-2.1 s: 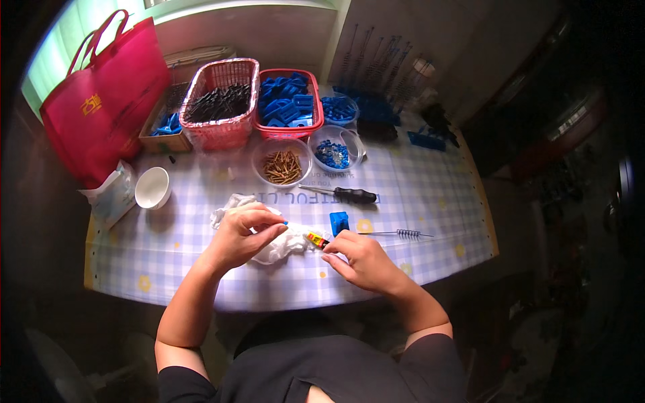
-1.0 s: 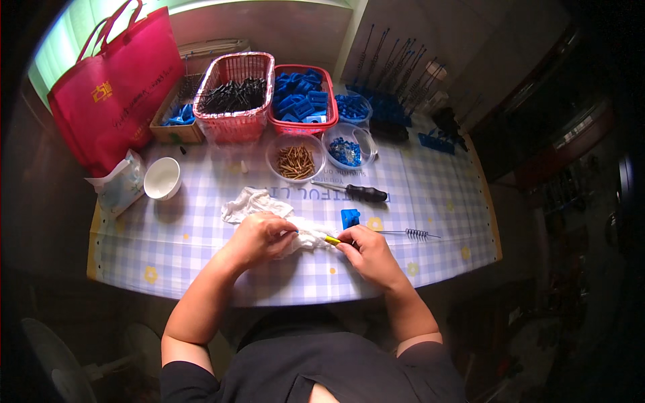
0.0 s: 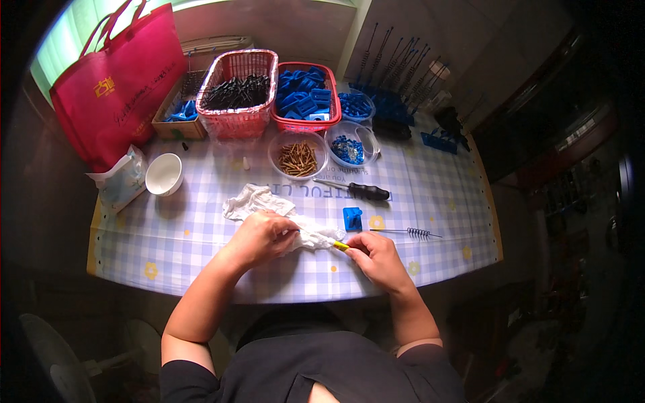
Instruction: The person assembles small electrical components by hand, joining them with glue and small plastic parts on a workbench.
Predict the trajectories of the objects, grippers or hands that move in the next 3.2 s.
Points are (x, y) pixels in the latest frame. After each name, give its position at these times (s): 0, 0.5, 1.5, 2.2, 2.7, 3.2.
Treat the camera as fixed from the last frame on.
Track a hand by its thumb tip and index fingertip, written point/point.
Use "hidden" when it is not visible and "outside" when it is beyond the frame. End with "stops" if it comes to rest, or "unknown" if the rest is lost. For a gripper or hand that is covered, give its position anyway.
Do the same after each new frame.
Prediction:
small yellow and black glue tube: (341, 246) (349, 245) (332, 242) (342, 233) (343, 227) (341, 225)
left hand: (294, 235)/(296, 229) (294, 233)/(296, 226) (307, 235)/(310, 227) stops
right hand: (349, 251)/(350, 246) (353, 250)/(350, 247) (336, 252)/(331, 242) (354, 237)/(350, 229) (361, 234)/(353, 222) (362, 234)/(354, 217)

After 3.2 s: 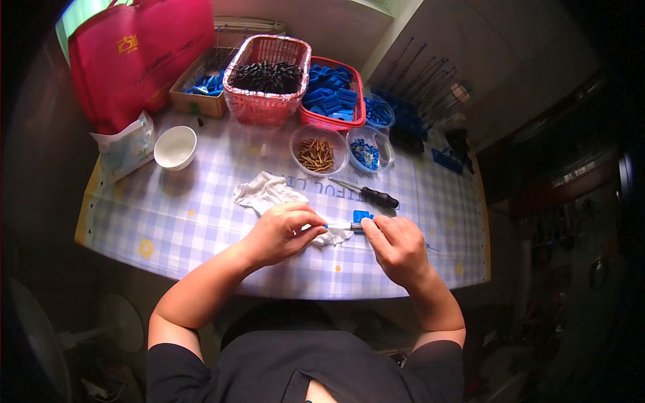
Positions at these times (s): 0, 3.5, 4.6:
small yellow and black glue tube: (355, 227) (355, 222) (346, 245)
tiny blue plastic cap: (326, 227) (328, 224) (319, 215)
right hand: (373, 238)/(369, 221) (375, 235)/(372, 217) (348, 250)/(345, 243)

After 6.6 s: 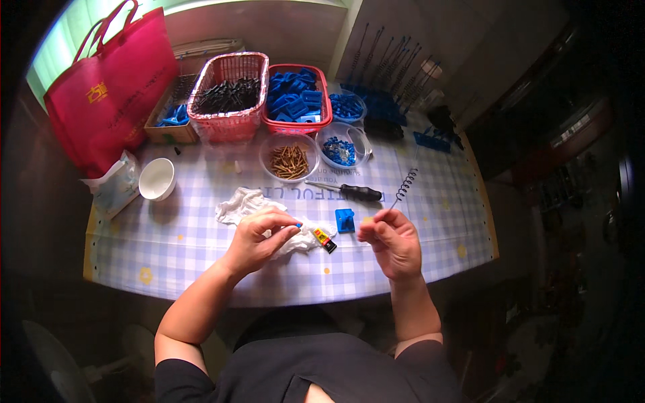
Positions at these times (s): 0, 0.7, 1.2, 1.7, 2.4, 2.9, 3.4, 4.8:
black coiled wire antenna: (403, 191) (366, 170) (361, 169) (359, 171) (363, 176) (360, 177) stops
right hand: (380, 223)/(376, 213) (327, 200)/(324, 196) (321, 202)/(317, 196) (317, 203)/(313, 197) (314, 208)/(314, 200) stops

